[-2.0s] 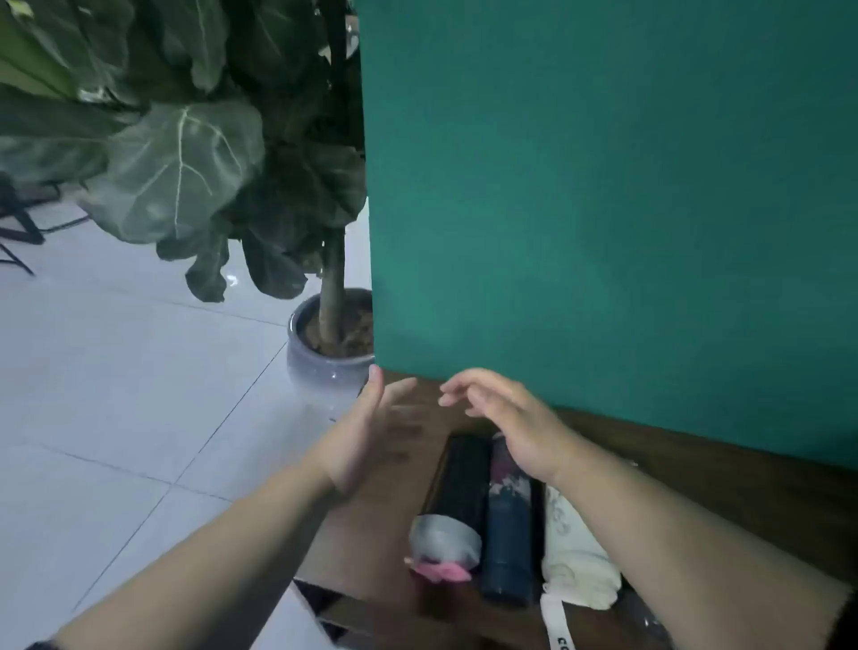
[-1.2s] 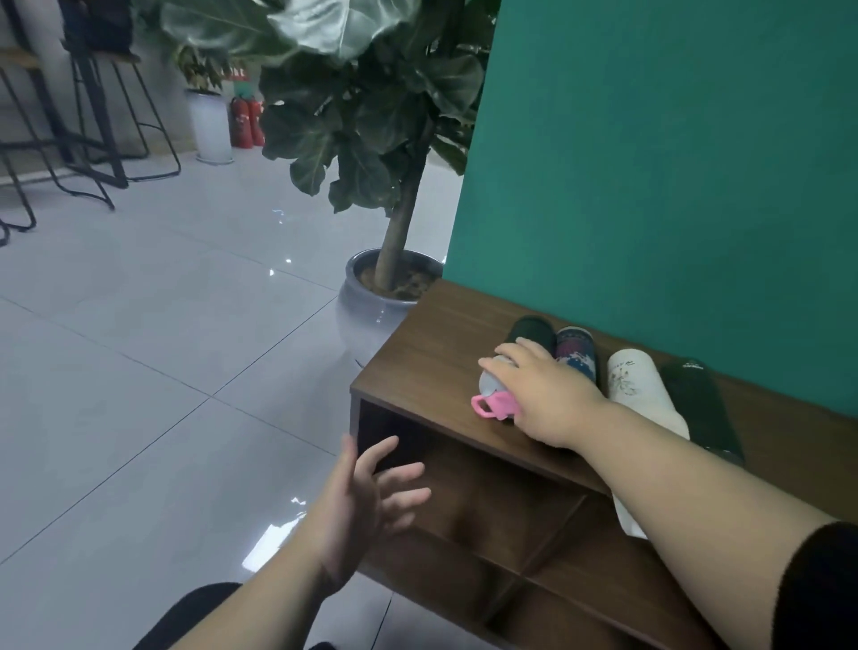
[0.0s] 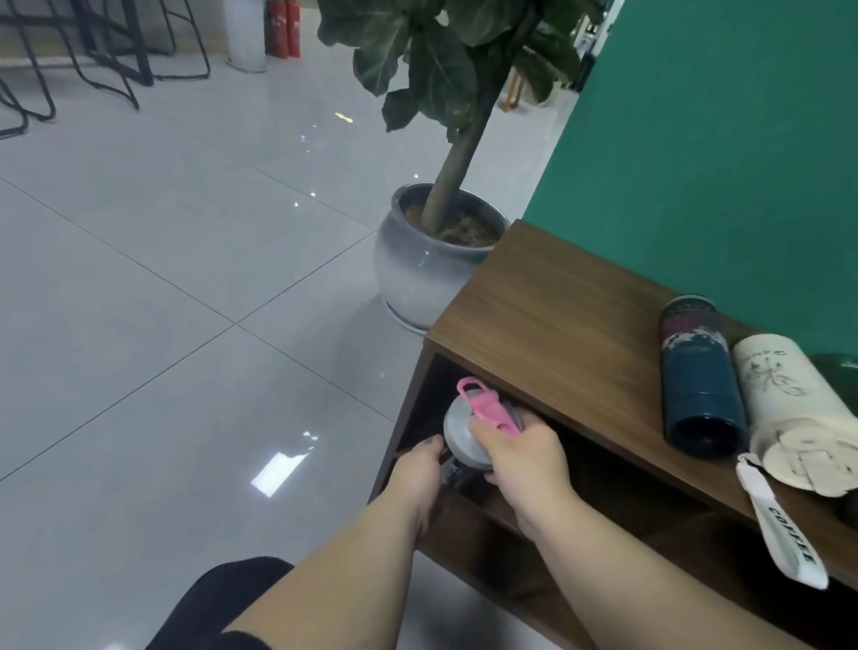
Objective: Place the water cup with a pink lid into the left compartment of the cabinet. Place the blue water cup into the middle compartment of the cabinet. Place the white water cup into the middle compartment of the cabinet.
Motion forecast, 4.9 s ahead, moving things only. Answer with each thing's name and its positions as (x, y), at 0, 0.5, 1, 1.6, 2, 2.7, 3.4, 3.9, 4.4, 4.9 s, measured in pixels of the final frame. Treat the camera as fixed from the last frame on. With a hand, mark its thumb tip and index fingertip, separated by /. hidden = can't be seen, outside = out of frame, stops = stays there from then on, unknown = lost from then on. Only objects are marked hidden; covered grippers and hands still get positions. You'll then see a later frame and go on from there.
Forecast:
dark shaker cup with grey and pink lid: (475, 434) (457, 409) (465, 413) (458, 422) stops
blue patterned thermos: (698, 377) (698, 377) (698, 377) (706, 357) (668, 408) (589, 531) (581, 490) stops
left hand: (438, 437)/(445, 445) (430, 409)/(437, 421) (435, 418)/(437, 434) (543, 523)/(551, 543) (508, 467)/(529, 484) (551, 524)/(555, 539) (561, 475)/(585, 490) (559, 476)/(582, 492) (604, 526)/(619, 557) (593, 543)/(603, 562)
right hand: (471, 426)/(487, 413) (456, 391)/(467, 403) (461, 430)/(496, 407) (663, 400)/(730, 373) (712, 478)/(788, 427) (571, 561)/(613, 522) (575, 470)/(596, 482) (568, 485)/(593, 475) (837, 490)/outside (771, 484)/(819, 406)

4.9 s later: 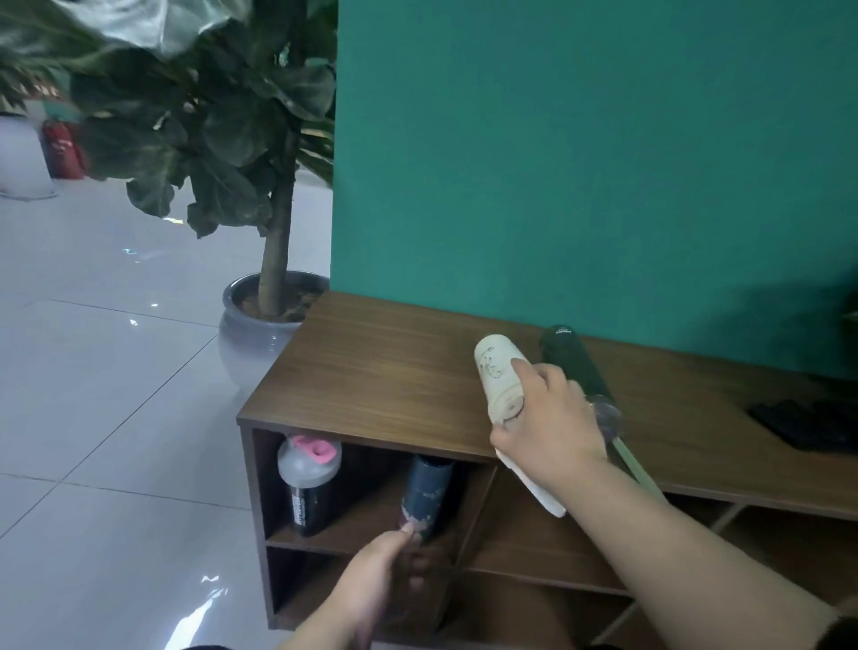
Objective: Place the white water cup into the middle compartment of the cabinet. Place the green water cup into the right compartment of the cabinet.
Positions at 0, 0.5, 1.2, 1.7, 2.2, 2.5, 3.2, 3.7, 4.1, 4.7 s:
white coffee cup with strap: (505, 383) (536, 581) (528, 518) (515, 515) stops
dark green bottle with green strap: (579, 375) (579, 375) (579, 375) (579, 375) (579, 375) (579, 375) (600, 396) (670, 574) (629, 555) (618, 526)
left hand: (414, 531)/(431, 543) (491, 565)/(494, 563) (513, 514)/(533, 532) (500, 512)/(519, 520) (511, 513)/(534, 539) (534, 543)/(543, 571) (526, 536)/(540, 546) (600, 546)/(619, 578) (594, 533)/(620, 581) (599, 496)/(620, 534)
right hand: (496, 430)/(513, 368) (563, 616)/(560, 514) (531, 509)/(550, 495) (514, 497)/(523, 483) (521, 518)/(542, 488) (576, 557)/(572, 544) (611, 439)/(646, 402) (712, 569)/(746, 518) (642, 539)/(676, 518) (616, 504)/(654, 497)

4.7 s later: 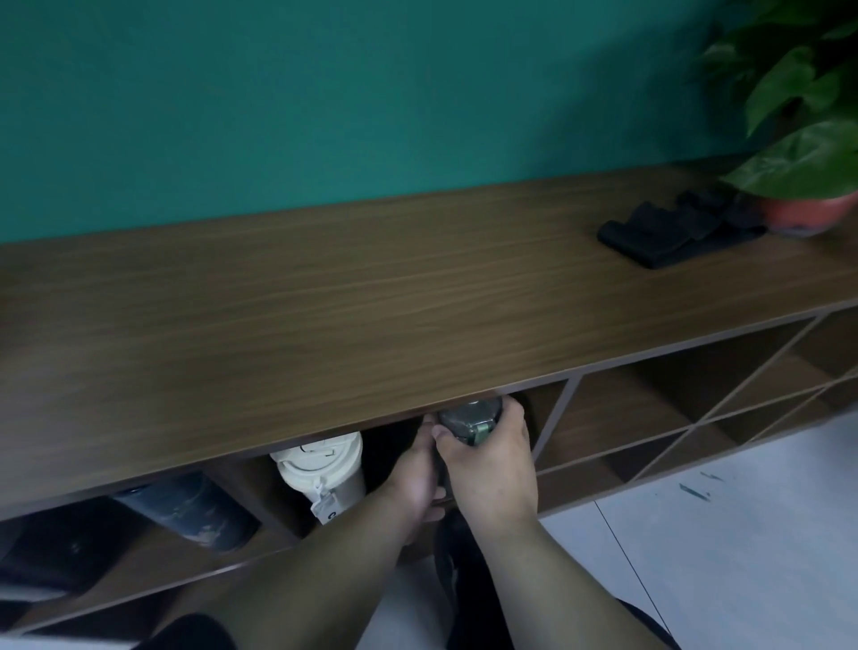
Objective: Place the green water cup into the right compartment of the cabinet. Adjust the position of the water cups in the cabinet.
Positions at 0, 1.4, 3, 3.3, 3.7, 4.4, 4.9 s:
dark green bottle with green strap: (466, 432) (471, 424) (485, 437) stops
left hand: (428, 412)/(467, 443) (473, 437)/(455, 394) (259, 500)/(308, 478) (234, 515)/(300, 481) (59, 555)/(130, 527) (37, 537)/(116, 496) outside
right hand: (433, 427)/(487, 395) (468, 450)/(477, 397) (336, 520)/(307, 441) (323, 525)/(310, 462) (151, 623)/(209, 502) (137, 561)/(182, 467) outside

